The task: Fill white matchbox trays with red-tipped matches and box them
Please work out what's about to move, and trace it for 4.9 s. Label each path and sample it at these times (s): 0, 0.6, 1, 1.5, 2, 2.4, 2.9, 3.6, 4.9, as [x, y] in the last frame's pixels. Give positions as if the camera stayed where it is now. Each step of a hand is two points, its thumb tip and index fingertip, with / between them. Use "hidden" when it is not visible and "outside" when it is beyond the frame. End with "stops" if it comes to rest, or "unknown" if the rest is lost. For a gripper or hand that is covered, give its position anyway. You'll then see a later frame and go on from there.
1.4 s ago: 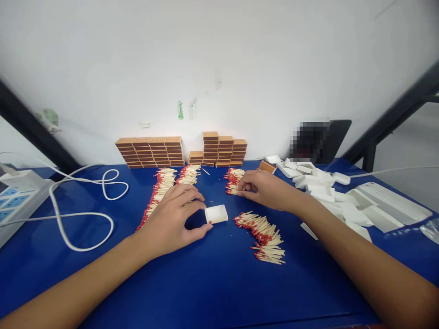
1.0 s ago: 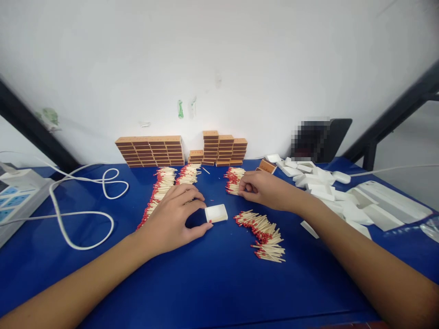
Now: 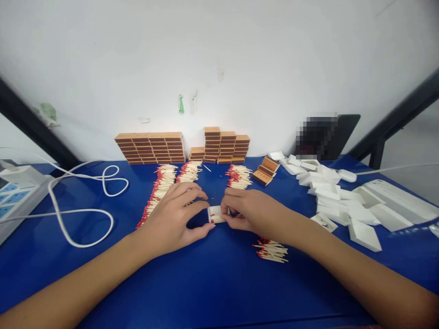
red-tipped match: hidden hidden [234, 193] [233, 196] [233, 197] [234, 196] [218, 212] hidden hidden
right hand: [227, 215]/[228, 218] [233, 195]/[234, 200] [238, 194]/[242, 198] [238, 194]/[242, 199] [241, 194]/[243, 199] [238, 193]/[242, 197] [227, 209]/[227, 213] [225, 207]/[225, 209] [239, 192]/[244, 197]

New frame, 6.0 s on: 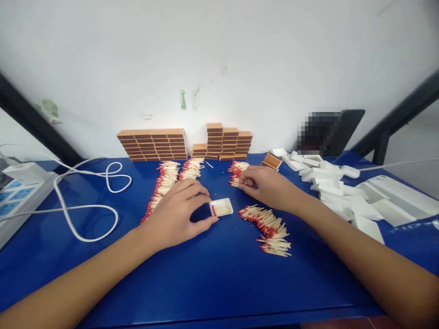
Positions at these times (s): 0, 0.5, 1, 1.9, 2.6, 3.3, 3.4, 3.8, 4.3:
red-tipped match: hidden [238, 186] [239, 190] [238, 193] [232, 190] [219, 201] [218, 205] hidden hidden
right hand: [242, 184]/[243, 189] [245, 187]/[248, 191] [245, 188]/[248, 192] [246, 192]/[248, 196] [237, 189]/[243, 194] [229, 200]/[230, 204] [227, 204]/[228, 207] [243, 182]/[244, 185] [240, 187]/[245, 192]

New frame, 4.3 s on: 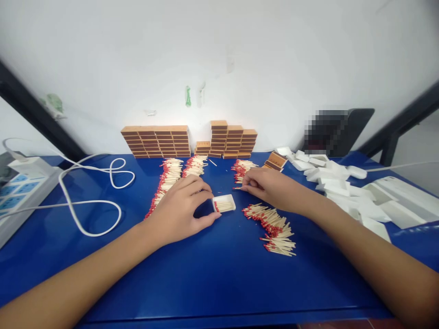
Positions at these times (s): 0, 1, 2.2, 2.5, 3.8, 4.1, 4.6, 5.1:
red-tipped match: [239, 188] [229, 208] [224, 199] [224, 204] hidden hidden hidden hidden
red-tipped match: hidden hidden hidden hidden [238, 184] [224, 204] hidden hidden
right hand: [244, 185]/[249, 190] [232, 216]/[244, 211] [235, 197]/[240, 201] [232, 204]/[236, 207] [243, 185]/[247, 189] [233, 200]/[234, 204] [250, 176]/[250, 179] [249, 183]/[252, 187]

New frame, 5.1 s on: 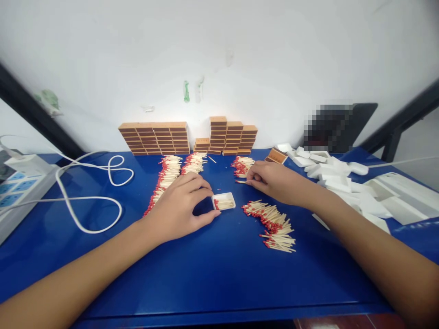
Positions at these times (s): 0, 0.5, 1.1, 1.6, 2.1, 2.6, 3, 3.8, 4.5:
red-tipped match: [241, 182] [241, 185] [240, 185] [238, 186] [222, 199] hidden hidden hidden hidden
red-tipped match: hidden hidden [242, 181] [242, 181] [242, 181] [242, 181] [243, 181] [223, 199] [223, 200]
right hand: [248, 181]/[251, 185] [249, 183]/[253, 188] [248, 185]/[256, 190] [245, 183]/[250, 189] [232, 198]/[232, 202] [249, 180]/[252, 182] [248, 181]/[251, 184] [233, 198]/[237, 202] [231, 198]/[233, 202]

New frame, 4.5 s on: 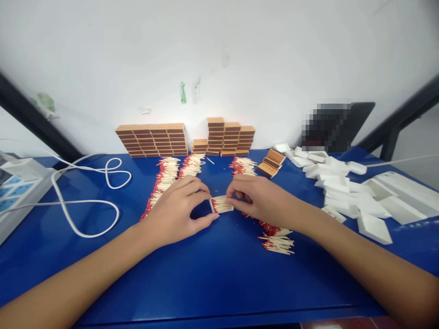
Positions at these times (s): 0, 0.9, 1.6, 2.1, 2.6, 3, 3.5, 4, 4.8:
red-tipped match: hidden [240, 181] [242, 180] [232, 187] [222, 199] hidden hidden hidden hidden
red-tipped match: hidden hidden hidden hidden hidden [241, 179] [242, 181] [242, 183] [221, 202]
right hand: [230, 199]/[232, 203] [243, 183]/[250, 186] [249, 179]/[250, 183] [236, 186]/[242, 191] [231, 198]/[233, 203] [250, 179]/[252, 183] [249, 181]/[251, 183] [248, 180]/[251, 186] [231, 203]/[231, 208]

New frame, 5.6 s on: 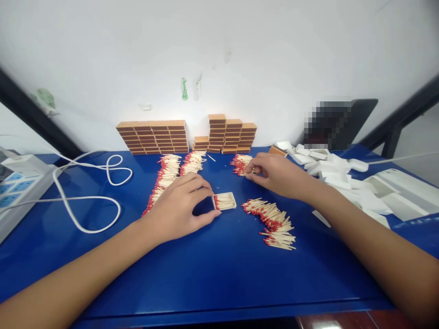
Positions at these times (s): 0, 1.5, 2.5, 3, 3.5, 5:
red-tipped match: hidden hidden [243, 177] [239, 180] [223, 197] hidden
right hand: [248, 174]/[249, 176] [248, 172]/[249, 177] [249, 174]/[247, 176] [244, 177]/[247, 183] [229, 195]/[228, 197] [252, 177]/[256, 181]

